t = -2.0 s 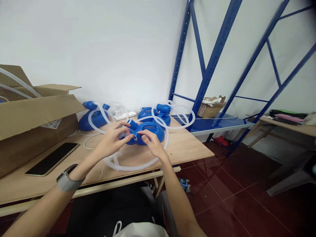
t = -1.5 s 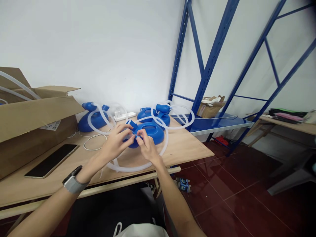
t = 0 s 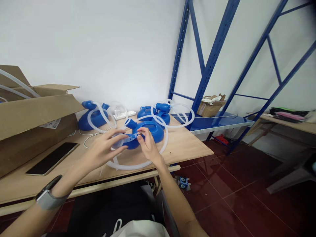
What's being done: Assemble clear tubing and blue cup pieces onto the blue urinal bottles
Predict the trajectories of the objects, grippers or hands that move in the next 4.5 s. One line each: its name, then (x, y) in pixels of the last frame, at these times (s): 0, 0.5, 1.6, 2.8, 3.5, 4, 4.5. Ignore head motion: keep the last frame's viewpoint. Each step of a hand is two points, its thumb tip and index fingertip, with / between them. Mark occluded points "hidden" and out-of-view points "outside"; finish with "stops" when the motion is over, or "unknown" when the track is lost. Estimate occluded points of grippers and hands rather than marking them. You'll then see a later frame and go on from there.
blue cup piece with white lid: (128, 141) (81, 147) (91, 150) stops
clear corrugated tube: (136, 167) (127, 168) (131, 171) (134, 167) (135, 171) stops
left hand: (126, 145)/(127, 138) (77, 144)/(70, 145) (121, 132)/(125, 134) (125, 125)/(123, 119) (133, 126)/(131, 121) (132, 127)/(129, 119) (137, 118)/(128, 120)
right hand: (137, 135)/(137, 131) (115, 162)/(112, 152) (122, 132)/(120, 132) (153, 129)/(154, 122) (153, 129)/(153, 120) (153, 129)/(153, 121) (142, 119)/(141, 121)

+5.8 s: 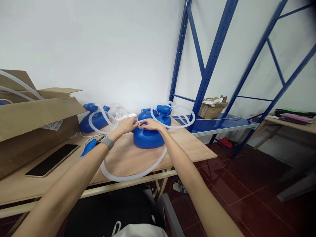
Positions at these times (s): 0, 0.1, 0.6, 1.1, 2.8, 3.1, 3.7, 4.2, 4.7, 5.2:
blue urinal bottle: (148, 138) (148, 138) (148, 137) (139, 132) stops
blue cup piece with white lid: (90, 147) (90, 147) (90, 147) (87, 149) hidden (71, 135) (113, 162) (123, 168) (93, 140) (91, 143)
clear corrugated tube: (133, 177) (134, 178) (133, 177) (132, 177) (135, 154) (141, 153) (123, 147) (119, 148) (187, 140) (188, 150)
left hand: (137, 123)/(134, 126) (136, 123)/(134, 126) (113, 127)/(112, 124) (93, 154)/(92, 144) unknown

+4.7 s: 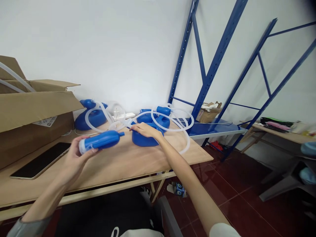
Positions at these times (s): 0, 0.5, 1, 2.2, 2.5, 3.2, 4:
blue cup piece with white lid: (101, 141) (97, 144) hidden (98, 151) (97, 152) (105, 162) (89, 146)
clear corrugated tube: (188, 144) (188, 153) (188, 153) (188, 155) (188, 156) (189, 158) (182, 155)
left hand: (99, 148)/(90, 140) (93, 149)/(83, 140) unknown
right hand: (129, 126)/(129, 131) (131, 139)/(123, 136) (131, 140)/(124, 136) (126, 141)/(122, 139) (125, 139)/(121, 137) (125, 143)/(121, 145) (130, 142)/(132, 146)

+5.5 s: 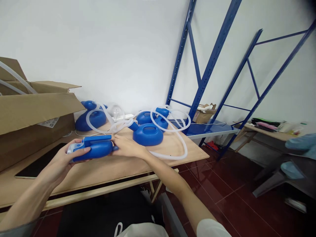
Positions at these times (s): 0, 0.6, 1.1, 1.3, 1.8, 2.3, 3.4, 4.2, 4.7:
blue cup piece with white lid: (93, 148) (93, 148) (92, 148) (91, 150) (92, 149) (92, 148) (95, 139) (90, 140) (92, 140)
left hand: (94, 147)/(87, 141) (94, 147)/(88, 142) (90, 146)/(87, 141) (91, 147)/(88, 142) (91, 146)/(86, 142) (91, 146)/(86, 141) (77, 135)/(87, 135) (116, 151)/(114, 155) (115, 152)/(113, 156)
right hand: (109, 154)/(105, 139) (121, 149)/(125, 147) (121, 148)/(124, 147) (122, 152)/(123, 147) (120, 152)/(116, 142) (118, 152)/(116, 152) (115, 149)/(114, 143) (111, 146)/(110, 150) (111, 145)/(115, 154)

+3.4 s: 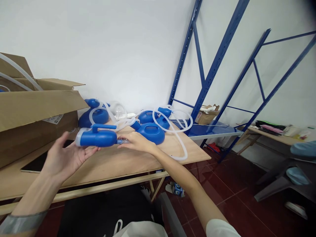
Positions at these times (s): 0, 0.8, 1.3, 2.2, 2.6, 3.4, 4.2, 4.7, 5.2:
blue cup piece with white lid: (97, 137) (92, 137) (94, 137) (95, 138) (94, 136) (89, 139) hidden hidden (110, 125)
clear corrugated tube: (184, 157) (179, 159) (180, 159) (180, 160) (180, 161) (180, 160) (130, 147) (97, 123) (152, 175)
left hand: (80, 133)/(90, 133) (117, 149)/(115, 154) (116, 150)/(115, 154) (117, 148)/(112, 156) (114, 147)/(107, 157) (115, 148)/(111, 153) unknown
right hand: (117, 147)/(115, 141) (112, 144)/(112, 148) (112, 143)/(116, 152) (114, 147)/(110, 140) (113, 146)/(109, 140) (112, 147)/(109, 143) (132, 154)/(124, 141) (163, 129)/(163, 127) (153, 130)/(154, 126)

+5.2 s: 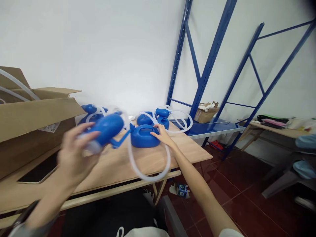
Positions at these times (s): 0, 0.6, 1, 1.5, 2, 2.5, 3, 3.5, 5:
blue urinal bottle: (145, 136) (145, 139) (145, 139) (149, 139) (142, 150) (139, 152) (142, 161) (130, 138) (126, 126)
blue cup piece with white lid: (105, 130) (138, 122) (138, 125) (146, 121) (140, 131) (136, 131) (136, 137) (126, 121) (110, 119)
clear corrugated tube: (151, 179) (143, 176) (141, 169) (146, 162) (141, 202) (105, 192) (147, 209) (106, 166) (72, 139)
left hand: (105, 142)/(100, 132) (130, 129)/(139, 127) (127, 132)/(138, 131) (136, 135)/(150, 125) (122, 142)/(122, 134) (131, 139)/(131, 134) (135, 143)/(136, 138) unknown
right hand: (151, 132)/(152, 127) (149, 130)/(151, 130) (150, 131)/(150, 130) (149, 129)/(149, 127) (162, 139)/(160, 129) (146, 164)/(143, 154) (145, 178)/(150, 161) (135, 148)/(135, 139) (142, 112)/(147, 110)

